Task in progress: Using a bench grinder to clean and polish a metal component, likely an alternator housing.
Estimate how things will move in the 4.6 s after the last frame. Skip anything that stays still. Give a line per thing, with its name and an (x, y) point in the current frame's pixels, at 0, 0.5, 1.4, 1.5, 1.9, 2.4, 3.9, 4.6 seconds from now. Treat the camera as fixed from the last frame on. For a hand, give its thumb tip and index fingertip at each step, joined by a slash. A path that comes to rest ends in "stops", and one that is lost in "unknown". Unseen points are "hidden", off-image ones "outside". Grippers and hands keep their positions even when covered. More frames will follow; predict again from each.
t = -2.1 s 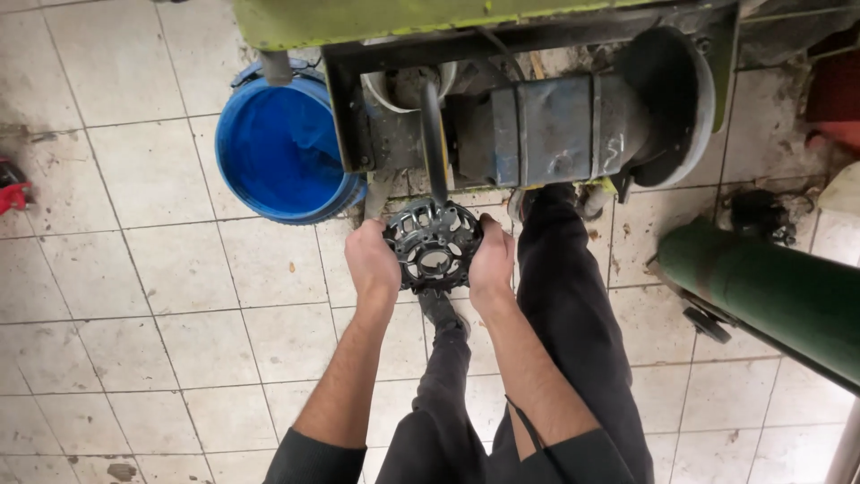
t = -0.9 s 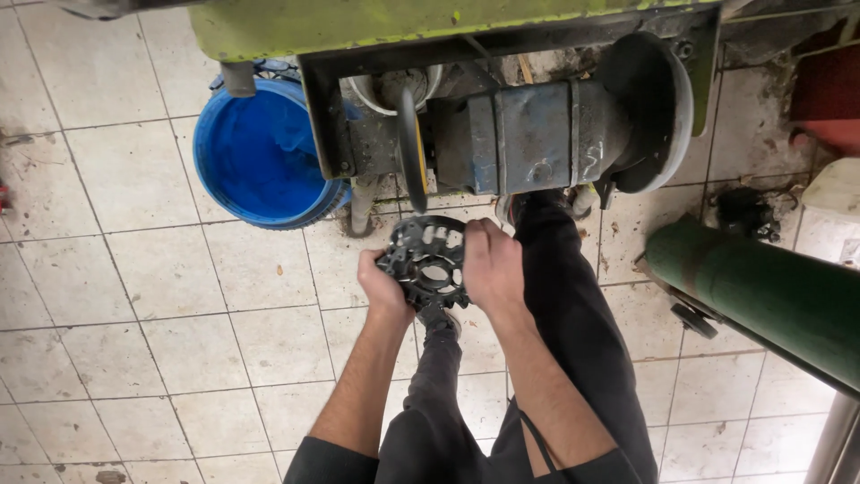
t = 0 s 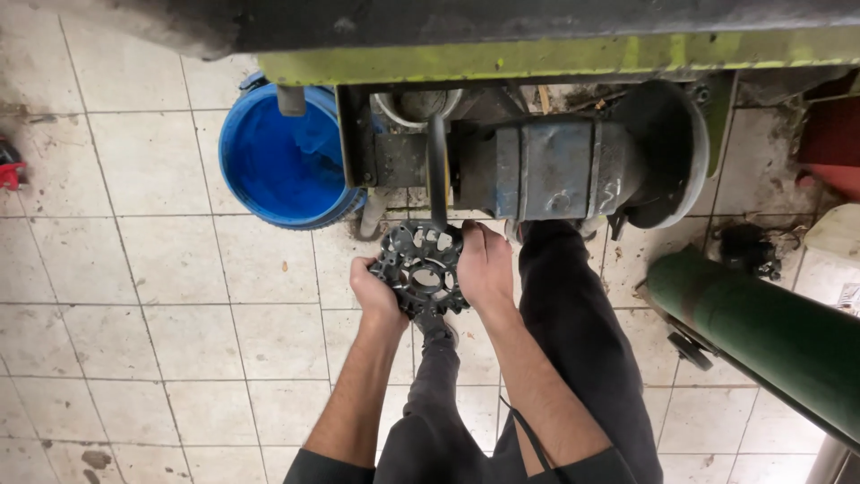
round metal alternator housing: (422, 269) (444, 267) (441, 267) (441, 269) (429, 269) (433, 269) (450, 271) (445, 267)
left hand: (372, 259)/(396, 264) (383, 244)/(408, 244) (391, 236)/(419, 245) (387, 239)/(417, 243) (374, 244)/(415, 252) (380, 236)/(406, 231) (400, 226)/(422, 233) (398, 229)/(421, 243)
right hand: (472, 226)/(464, 229) (507, 231)/(489, 228) (489, 226)/(469, 234) (491, 225)/(476, 228) (484, 223)/(477, 222) (487, 225)/(470, 234) (496, 219)/(486, 242) (497, 231)/(490, 233)

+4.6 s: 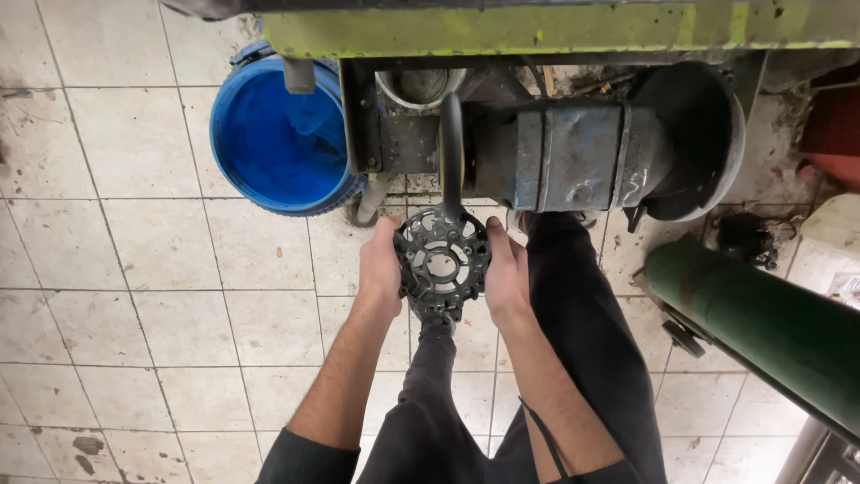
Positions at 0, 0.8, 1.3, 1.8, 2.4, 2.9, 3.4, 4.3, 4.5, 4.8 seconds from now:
round metal alternator housing: (441, 259) (430, 258) (423, 255) (421, 242) (453, 260) (445, 259) (446, 257) (437, 257) (437, 253) (432, 260)
left hand: (392, 219)/(415, 234) (378, 222)/(408, 226) (371, 222)/(398, 223) (365, 218)/(398, 215) (420, 215)/(432, 241) (399, 218)/(420, 225) (401, 213)/(425, 220) (389, 225)/(415, 226) (386, 226)/(414, 230) (389, 232)/(419, 235)
right hand: (496, 222)/(487, 224) (501, 214)/(488, 229) (498, 212)/(483, 215) (491, 206)/(467, 222) (490, 218)/(489, 237) (504, 213)/(492, 222) (500, 203)/(493, 230) (493, 217)/(480, 210) stops

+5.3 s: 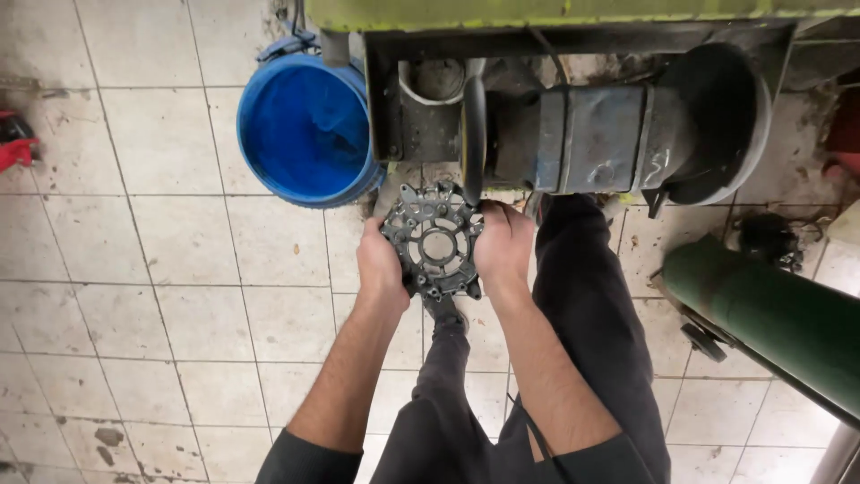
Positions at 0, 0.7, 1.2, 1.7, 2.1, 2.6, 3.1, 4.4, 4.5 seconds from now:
round metal alternator housing: (433, 241) (447, 252) (438, 247) (437, 240) (430, 231) (425, 245) (458, 231) (426, 237) (420, 239)
left hand: (375, 212)/(403, 210) (393, 202)/(413, 204) (403, 196)/(426, 207) (394, 201)/(416, 210) (388, 197)/(412, 208) (395, 226)/(419, 223) (388, 196)/(416, 193) (377, 191)/(388, 236) (372, 194)/(385, 238)
right hand: (488, 197)/(478, 199) (495, 198)/(481, 205) (500, 191)/(480, 220) (502, 187)/(479, 195) (494, 187)/(479, 199) (475, 197)/(457, 222) (459, 241)/(472, 214) (485, 197)/(465, 200) (487, 200)/(471, 198)

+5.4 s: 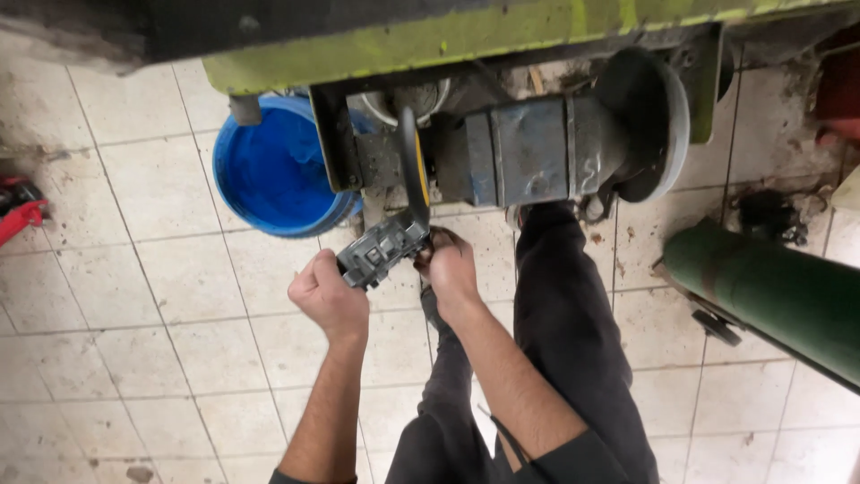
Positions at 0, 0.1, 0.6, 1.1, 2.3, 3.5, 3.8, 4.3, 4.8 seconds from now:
round metal alternator housing: (383, 249) (393, 253) (425, 261) (426, 261) (429, 256) (420, 256) (422, 251) stops
left hand: (324, 254)/(344, 283) (330, 250)/(350, 276) (380, 223)/(389, 250) (383, 213)/(395, 239) (371, 241)/(395, 258) (359, 230)/(378, 242) (361, 230)/(389, 235) (367, 219)/(393, 225) (363, 220)/(397, 221)
right hand: (440, 233)/(421, 232) (440, 233)/(418, 234) (486, 217)/(459, 235) (472, 211)/(459, 245) (489, 236)/(481, 235) (467, 236)/(451, 225) (477, 223)/(457, 225) (483, 219)/(460, 230) (496, 211)/(472, 202)

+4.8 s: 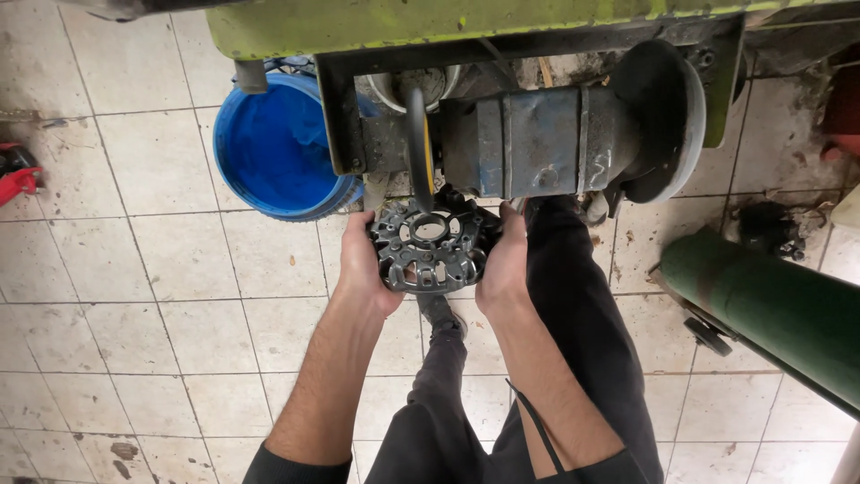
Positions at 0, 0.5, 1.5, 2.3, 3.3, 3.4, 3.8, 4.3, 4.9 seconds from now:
round metal alternator housing: (430, 246) (425, 244) (414, 244) (458, 253) (435, 259) (432, 264) (419, 246) (413, 234) (409, 229)
left hand: (369, 214)/(404, 217) (365, 207)/(393, 216) (350, 208)/(386, 224) (399, 231)/(427, 233) (375, 232)/(392, 239) (373, 233)/(396, 239) (350, 208)/(394, 227) (350, 196)/(378, 192) (348, 192)/(370, 198)
right hand: (505, 211)/(480, 200) (502, 215)/(478, 205) (486, 214)/(456, 216) (515, 206)/(481, 215) (495, 215)/(482, 233) (494, 223)/(464, 231) (476, 229)/(460, 233) (476, 227)/(456, 220) (471, 223)/(454, 223)

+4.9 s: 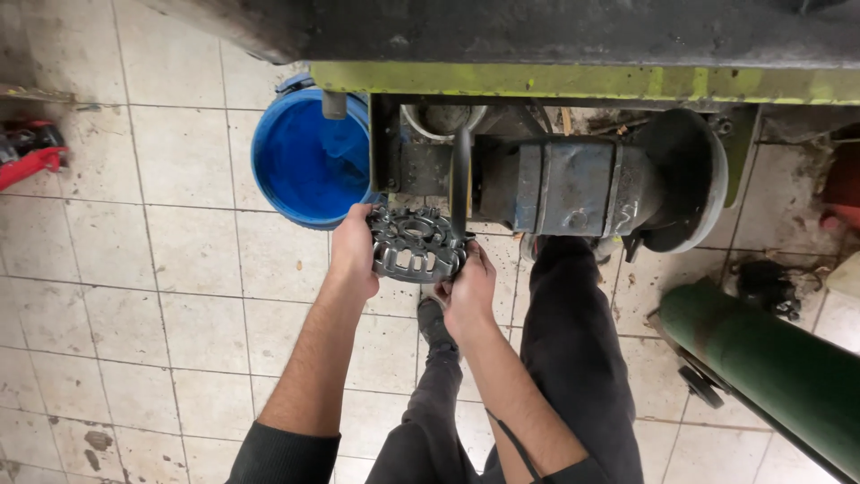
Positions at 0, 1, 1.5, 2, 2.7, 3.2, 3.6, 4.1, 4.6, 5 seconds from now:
round metal alternator housing: (418, 245) (457, 252) (450, 253) (442, 252) (435, 261) (432, 259) (430, 258) (434, 268) (426, 300) (440, 311)
left hand: (364, 205)/(384, 211) (429, 215)/(429, 230) (431, 214)/(425, 229) (428, 216)/(428, 231) (425, 227)/(423, 244) (411, 228)/(418, 248) (411, 230)/(418, 248) (405, 234)/(415, 251) (374, 280)/(400, 272) (389, 324)/(417, 302)
right hand: (478, 244)/(461, 243) (523, 240)/(497, 235) (519, 234)/(492, 229) (514, 233)/(486, 230) (506, 238)/(493, 234) (501, 236)/(474, 237) (504, 229)/(477, 236) (494, 241)/(469, 240) (466, 270)/(428, 274) (494, 252)/(457, 267)

